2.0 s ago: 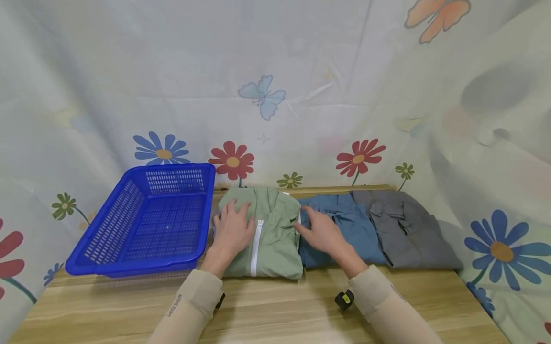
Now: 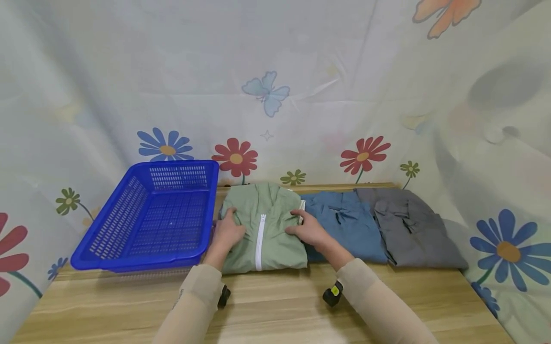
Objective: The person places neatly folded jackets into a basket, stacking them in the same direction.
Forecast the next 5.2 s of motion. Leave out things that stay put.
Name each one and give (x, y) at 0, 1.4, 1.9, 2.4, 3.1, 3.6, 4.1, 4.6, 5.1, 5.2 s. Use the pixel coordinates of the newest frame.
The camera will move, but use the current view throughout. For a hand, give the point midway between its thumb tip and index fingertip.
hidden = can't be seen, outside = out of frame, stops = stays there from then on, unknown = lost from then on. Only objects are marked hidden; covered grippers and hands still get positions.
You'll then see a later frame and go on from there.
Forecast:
folded green jacket with white zipper: (263, 227) (277, 218) (269, 208) (257, 200) (227, 196) (199, 196) (175, 198) (157, 205) (148, 208) (151, 208)
left hand: (232, 216) (245, 202) (236, 191) (222, 185) (192, 182) (167, 183) (144, 184) (127, 192) (124, 198) (125, 198)
right hand: (282, 219) (292, 207) (287, 197) (277, 189) (253, 183) (230, 184) (207, 188) (188, 193) (181, 197) (181, 197)

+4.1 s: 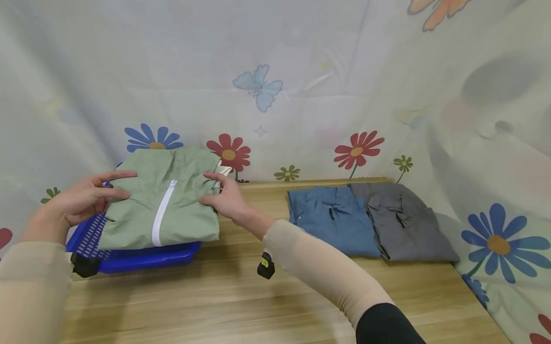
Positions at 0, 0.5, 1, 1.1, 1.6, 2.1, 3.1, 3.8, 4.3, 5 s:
folded green jacket with white zipper: (165, 198) (146, 205) (138, 208) (140, 208) (161, 208) (176, 205) (183, 212) stops
blue plastic basket: (146, 216) (146, 216) (146, 216) (145, 214) (164, 212) (174, 212) stops
left hand: (133, 184) (115, 191) (112, 197) (113, 197) (133, 197) (145, 193) (157, 178) (199, 183) (247, 203) (285, 226)
right hand: (198, 186) (178, 192) (171, 196) (172, 196) (192, 196) (207, 193) (233, 184) (255, 196) (275, 208) (314, 211)

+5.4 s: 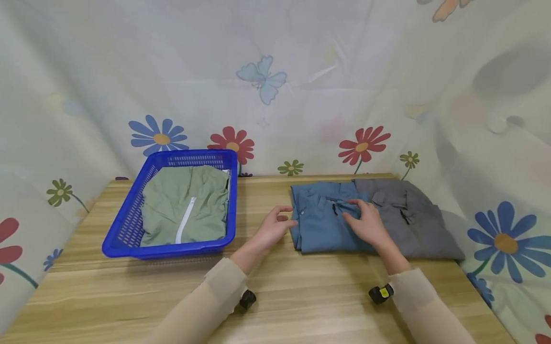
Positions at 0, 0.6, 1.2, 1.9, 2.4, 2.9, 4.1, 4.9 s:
folded blue jacket: (333, 217) (332, 217) (324, 217) (308, 219) (308, 219) (305, 222) (310, 224) (308, 212)
left hand: (289, 214) (289, 210) (286, 207) (276, 206) (275, 207) (274, 209) (279, 211) (276, 199)
right hand: (339, 206) (342, 216) (333, 214) (331, 212) (330, 209) (327, 210) (328, 214) (328, 204)

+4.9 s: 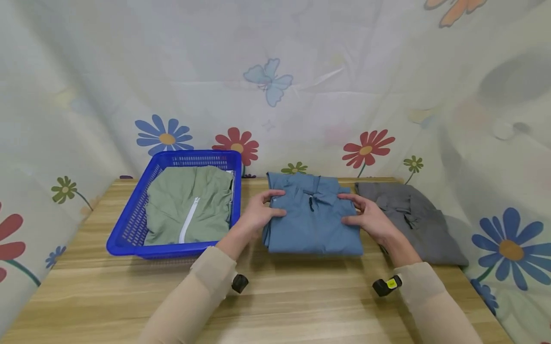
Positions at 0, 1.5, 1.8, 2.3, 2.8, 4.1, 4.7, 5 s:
folded blue jacket: (312, 214) (269, 193) (258, 192) (240, 191) (221, 190) (184, 199) stops
left hand: (280, 201) (234, 183) (223, 182) (206, 181) (188, 181) (157, 188) (153, 172) (166, 174)
right hand: (332, 206) (294, 183) (284, 182) (268, 178) (250, 177) (217, 186) (236, 178) (245, 179)

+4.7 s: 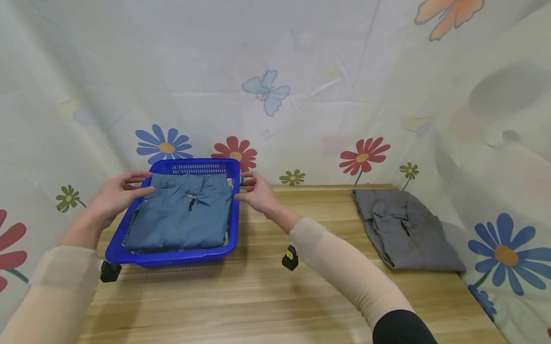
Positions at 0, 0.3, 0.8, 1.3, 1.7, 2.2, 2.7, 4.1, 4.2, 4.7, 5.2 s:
folded gray jacket: (407, 229) (407, 229) (407, 229) (407, 229) (407, 229) (407, 229) (406, 228) (383, 228) (380, 229) (360, 229) (342, 230)
left hand: (153, 180) (165, 182) (190, 191) (208, 199) (217, 204) (232, 209) (237, 213) (277, 237) (279, 239) (283, 249) (284, 241)
right hand: (234, 185) (244, 186) (266, 200) (287, 212) (314, 210) (356, 203) (385, 207) (368, 216) (365, 216) (347, 216) (329, 217)

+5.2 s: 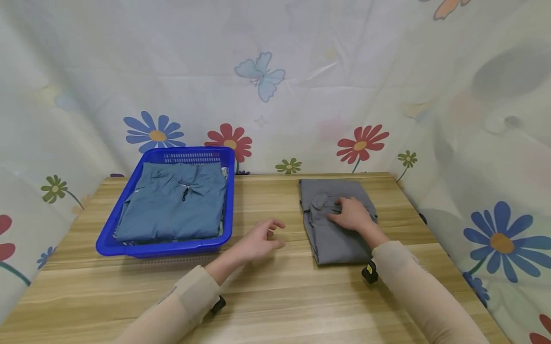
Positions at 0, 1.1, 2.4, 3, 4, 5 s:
folded gray jacket: (339, 221) (308, 226) (309, 228) (310, 230) (310, 232) (291, 213)
left hand: (279, 232) (272, 216) (278, 211) (281, 212) (279, 215) (258, 191)
right hand: (326, 207) (296, 210) (320, 215) (321, 213) (321, 214) (307, 193)

